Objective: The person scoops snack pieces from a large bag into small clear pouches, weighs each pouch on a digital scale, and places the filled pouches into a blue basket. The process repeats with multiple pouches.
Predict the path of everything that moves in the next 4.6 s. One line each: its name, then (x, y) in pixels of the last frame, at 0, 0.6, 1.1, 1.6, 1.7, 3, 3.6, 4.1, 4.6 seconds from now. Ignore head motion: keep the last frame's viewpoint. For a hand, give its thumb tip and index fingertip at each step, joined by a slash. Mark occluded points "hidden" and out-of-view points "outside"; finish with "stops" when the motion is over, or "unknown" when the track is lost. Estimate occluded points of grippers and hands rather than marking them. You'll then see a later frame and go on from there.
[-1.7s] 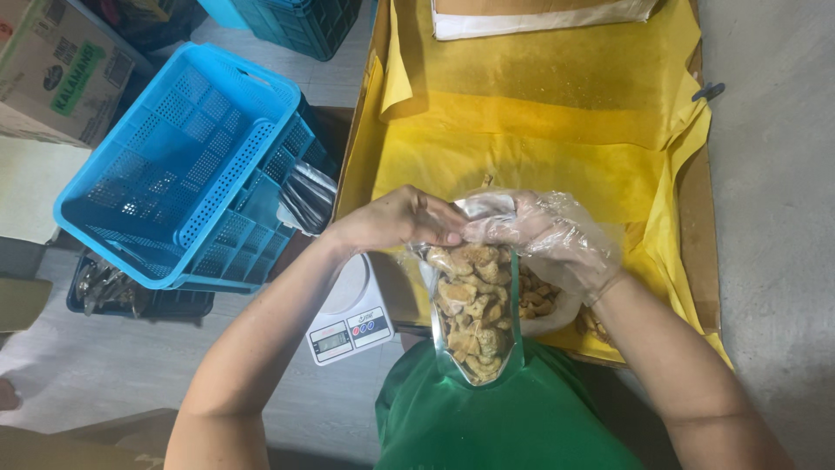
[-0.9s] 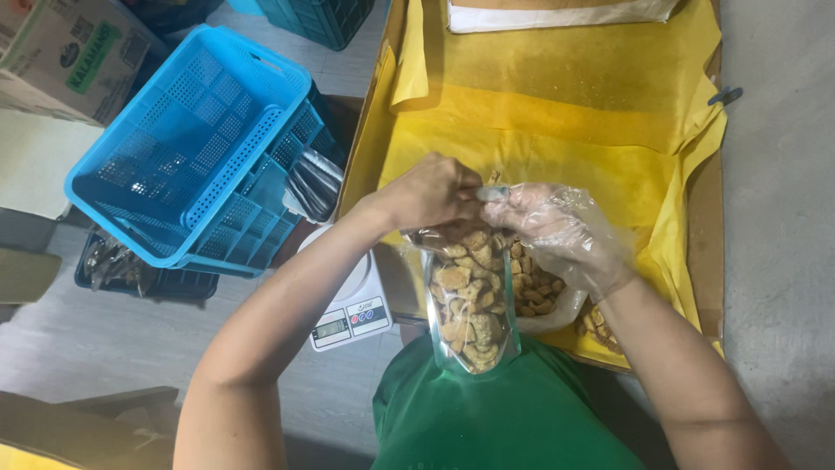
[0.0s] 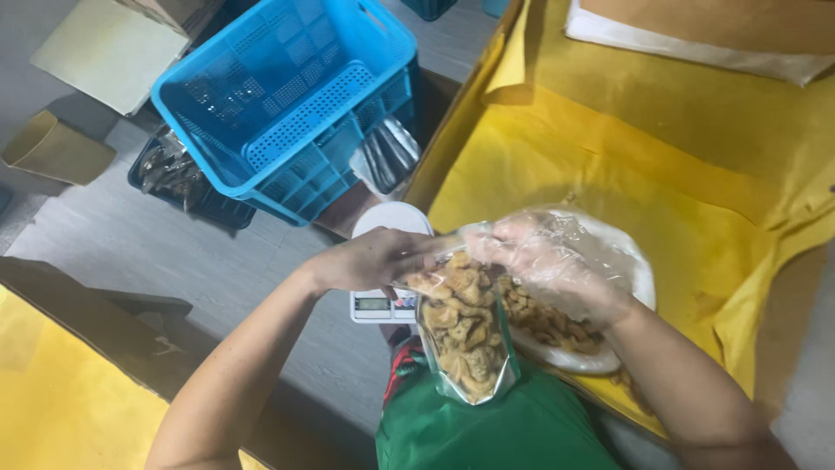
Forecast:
clear silver-backed snack pouch: (463, 320) (252, 118) (303, 208) (269, 175) (269, 175) hidden hidden hidden hidden
clear silver-backed snack pouch: hidden hidden hidden hidden (374, 190) (541, 239) (574, 228) (601, 214) (596, 245)
left hand: (433, 263)/(447, 237) (246, 122)/(261, 104) (302, 198)/(297, 184) (372, 190)/(365, 189) (381, 188)/(372, 183) (580, 284)/(567, 282) (582, 274)/(594, 260) (564, 253)/(568, 201) (530, 209)/(528, 203)
right hand: (471, 242)/(462, 235) (262, 94)/(269, 81) (310, 110)/(313, 109) (378, 133)/(381, 136) (392, 159)/(401, 163) (617, 281)/(597, 278) (595, 271)/(586, 264) (609, 243)/(622, 232) (704, 285)/(690, 277)

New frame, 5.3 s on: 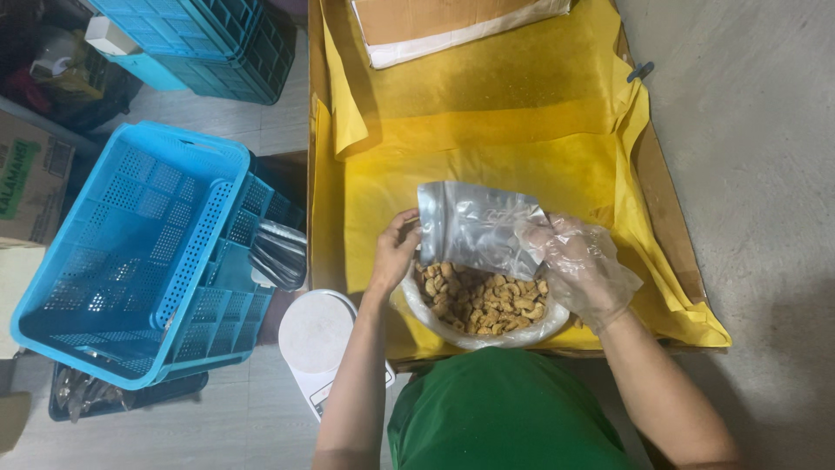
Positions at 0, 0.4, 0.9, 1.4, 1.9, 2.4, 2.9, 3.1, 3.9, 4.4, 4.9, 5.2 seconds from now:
clear silver-backed snack pouch: (480, 228) (468, 236) (478, 230) (497, 239) (467, 227) (374, 255) (364, 251) (376, 252) (505, 275) (506, 278) (431, 257) (395, 258)
handful of golden snack pieces: hidden hidden hidden hidden hidden hidden hidden hidden (535, 244) (514, 273) hidden hidden
left hand: (415, 230)/(416, 215) (417, 224)/(410, 216) (425, 219)/(417, 213) (413, 223)/(424, 233) (466, 247)/(478, 233) (351, 272)/(374, 238) (338, 273)/(356, 245) (349, 274)/(369, 235) (512, 303)/(489, 253) (505, 300)/(494, 253) (425, 272)/(421, 237) (392, 275)/(383, 240)
right hand: (547, 233)/(527, 225) (552, 260)/(518, 234) (524, 244)/(512, 231) (586, 220)/(558, 226) (484, 226)/(473, 212) (426, 285)/(425, 242) (449, 286)/(428, 259) (453, 279)/(429, 266) (541, 250)/(561, 217) (534, 248)/(549, 226) (501, 277)/(500, 260) (446, 296)/(468, 251)

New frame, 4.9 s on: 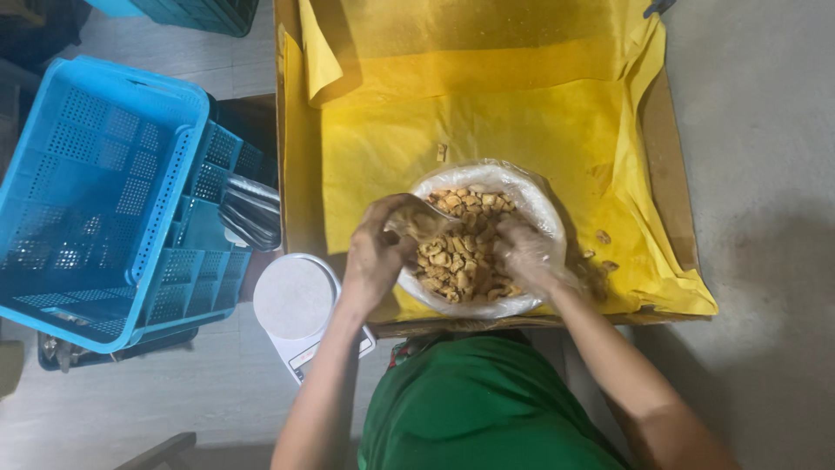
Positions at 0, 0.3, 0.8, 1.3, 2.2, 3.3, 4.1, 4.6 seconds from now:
clear silver-backed snack pouch: (417, 226) (377, 228) (381, 238) (393, 244) (501, 237) (426, 235) (423, 242) (449, 241)
left hand: (411, 244)/(407, 203) (374, 247)/(364, 207) (376, 259)/(366, 219) (385, 268)/(377, 221) (502, 259)/(485, 211) (416, 249)/(418, 212) (412, 260)/(415, 219) (445, 261)/(442, 212)
right hand: (496, 243)/(496, 224) (437, 261)/(462, 212) (455, 302)/(451, 255) (485, 290)/(479, 254) (550, 211)/(555, 184) (484, 302)/(500, 263) (483, 307)/(496, 267) (527, 220)/(507, 194)

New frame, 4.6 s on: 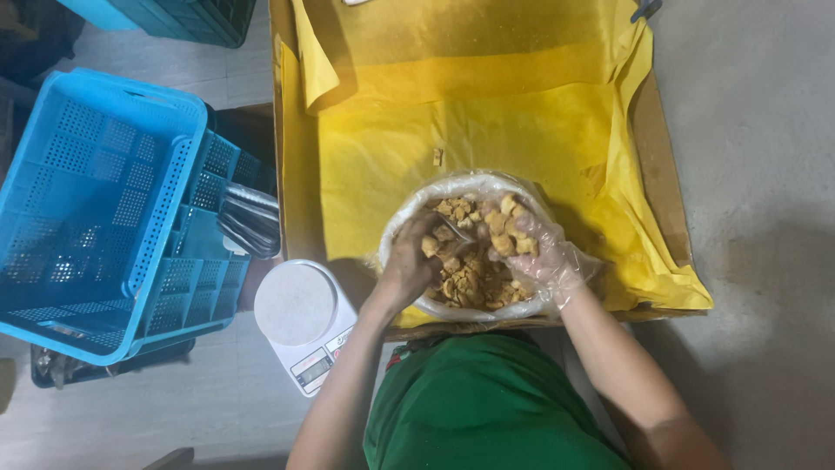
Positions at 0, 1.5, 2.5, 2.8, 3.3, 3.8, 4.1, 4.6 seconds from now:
clear silver-backed snack pouch: (444, 242) (437, 226) (453, 247) (475, 242) (448, 266) (269, 323) (249, 323) (252, 316)
left hand: (440, 261)/(436, 214) (425, 236)/(433, 201) (440, 266)/(445, 215) (472, 251)/(471, 217) (431, 284)/(435, 244) (235, 346)/(224, 302) (200, 329)/(198, 308) (261, 353)/(215, 310)
right hand: (519, 218)/(498, 194) (517, 230)/(503, 226) (486, 250)/(481, 252) (530, 244)/(511, 225) (513, 227)/(503, 203) (468, 219)/(459, 194) (476, 203)/(461, 191) (478, 230)/(475, 217)

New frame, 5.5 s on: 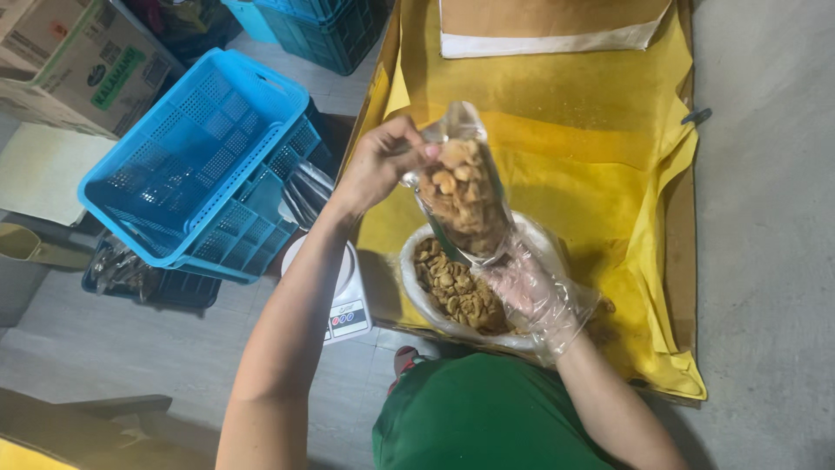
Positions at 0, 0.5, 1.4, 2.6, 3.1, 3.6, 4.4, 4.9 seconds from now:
clear silver-backed snack pouch: (459, 189) (479, 198) (417, 279) (434, 276) (426, 271) (446, 279) (452, 285) (420, 289)
left hand: (434, 144)/(424, 153) (469, 177)/(474, 166) (420, 224)/(421, 230) (437, 218)/(436, 219) (446, 208)/(444, 209) (418, 238)/(406, 233) (423, 242)/(415, 237) (377, 252)/(364, 243)
right hand: (513, 238)/(496, 231) (520, 251)/(514, 245) (483, 256)/(458, 203) (454, 220)/(444, 208) (471, 203)/(454, 190) (483, 220)/(468, 204) (495, 229)/(487, 215) (444, 225)/(436, 217)

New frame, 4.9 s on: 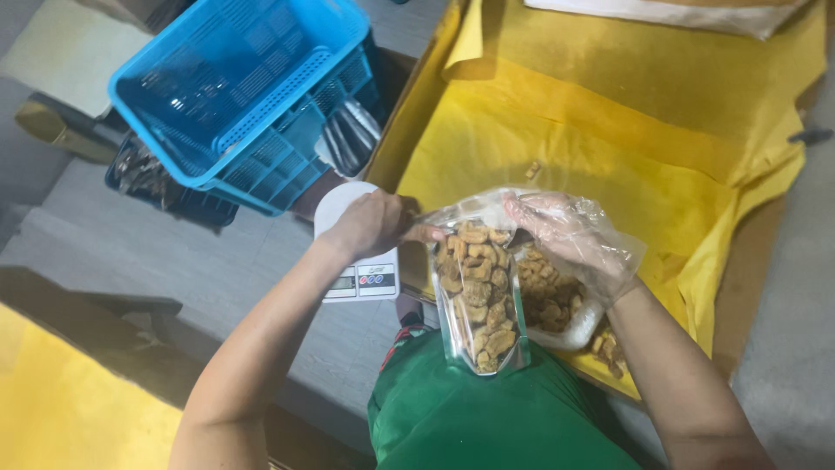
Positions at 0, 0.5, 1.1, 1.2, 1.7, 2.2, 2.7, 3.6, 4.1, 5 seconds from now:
clear silver-backed snack pouch: (478, 287) (216, 84) (291, 158) (293, 160) (240, 133) (240, 133) (240, 133) hidden hidden hidden
clear silver-backed snack pouch: hidden hidden hidden hidden hidden hidden (347, 161) (494, 221) (532, 210) (559, 188)
left hand: (433, 233)/(417, 218) (206, 73)/(228, 52) (287, 146)/(289, 127) (288, 157)/(292, 136) (383, 151)/(399, 124) (423, 192)/(429, 176) (344, 159)/(342, 161) (558, 262)/(545, 261) (552, 263)/(558, 256) (510, 196)/(506, 167)
right hand: (512, 218)/(502, 205) (306, 43)/(297, 38) (296, 54)/(311, 67) (308, 56)/(321, 66) (400, 152)/(421, 126) (440, 186)/(465, 155) (479, 237)/(509, 219) (567, 246)/(561, 237) (560, 258)/(557, 261) (571, 199)/(559, 203)

